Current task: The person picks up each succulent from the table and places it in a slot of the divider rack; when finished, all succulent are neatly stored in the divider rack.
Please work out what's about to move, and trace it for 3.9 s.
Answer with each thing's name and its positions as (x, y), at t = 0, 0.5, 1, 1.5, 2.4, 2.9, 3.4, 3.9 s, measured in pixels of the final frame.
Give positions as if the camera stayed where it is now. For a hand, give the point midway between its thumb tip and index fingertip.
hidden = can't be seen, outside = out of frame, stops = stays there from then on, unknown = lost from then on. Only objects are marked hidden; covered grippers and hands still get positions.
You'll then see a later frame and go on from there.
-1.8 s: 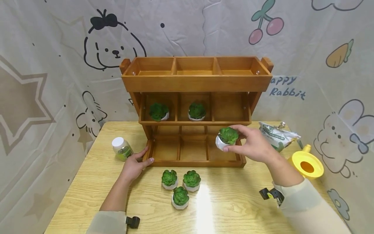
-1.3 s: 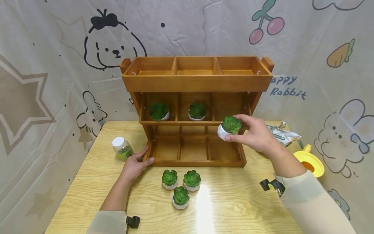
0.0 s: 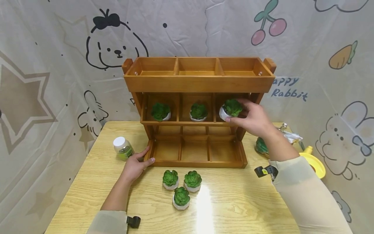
right hand: (229, 110) (228, 112) (227, 113) (228, 113) (233, 118) (234, 124) (229, 135) (218, 146)

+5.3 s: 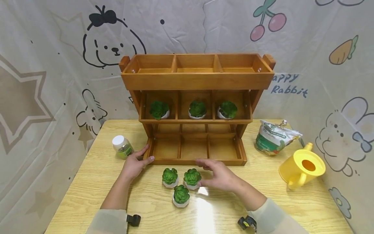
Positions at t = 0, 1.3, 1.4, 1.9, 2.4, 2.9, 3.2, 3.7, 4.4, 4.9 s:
green succulent in white pot: (192, 179) (192, 178) (192, 178) (192, 179) (195, 176) (199, 172) (202, 169) (206, 164) (212, 156) (215, 152)
right hand: (196, 170) (191, 177) (191, 178) (191, 178) (194, 175) (198, 171) (200, 169) (205, 164) (211, 157) (214, 152)

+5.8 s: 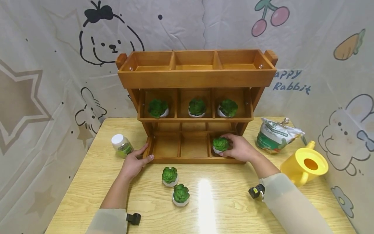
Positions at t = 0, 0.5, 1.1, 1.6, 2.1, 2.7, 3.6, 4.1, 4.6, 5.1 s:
right hand: (219, 145) (220, 145) (220, 143) (221, 141) (217, 140) (208, 145) (194, 153) (187, 159) (181, 163) (175, 169)

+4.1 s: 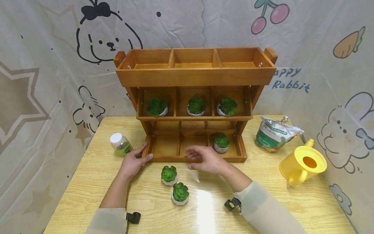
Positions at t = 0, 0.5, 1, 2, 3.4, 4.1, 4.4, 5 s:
green succulent in white pot: (169, 175) (169, 175) (169, 175) (169, 175) (174, 173) (175, 172) (177, 171) (182, 163)
right hand: (186, 158) (180, 162) (174, 168) (169, 172) (175, 171) (177, 170) (178, 169) (183, 162)

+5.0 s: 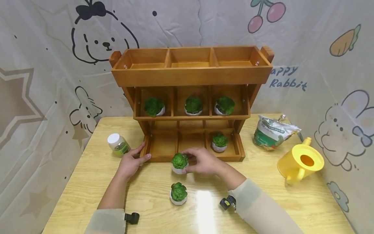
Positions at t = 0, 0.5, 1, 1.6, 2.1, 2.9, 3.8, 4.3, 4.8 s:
green succulent in white pot: (180, 163) (181, 158) (184, 152) (187, 146) (188, 145) stops
right hand: (181, 162) (183, 157) (186, 150) (189, 144) (190, 143) (191, 142) (192, 139) (193, 141) (194, 145)

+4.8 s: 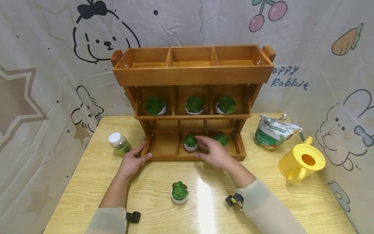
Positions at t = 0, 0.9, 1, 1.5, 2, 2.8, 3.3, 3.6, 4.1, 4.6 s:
right hand: (195, 144) (190, 156) (188, 157) (184, 164) (181, 173) (179, 188) stops

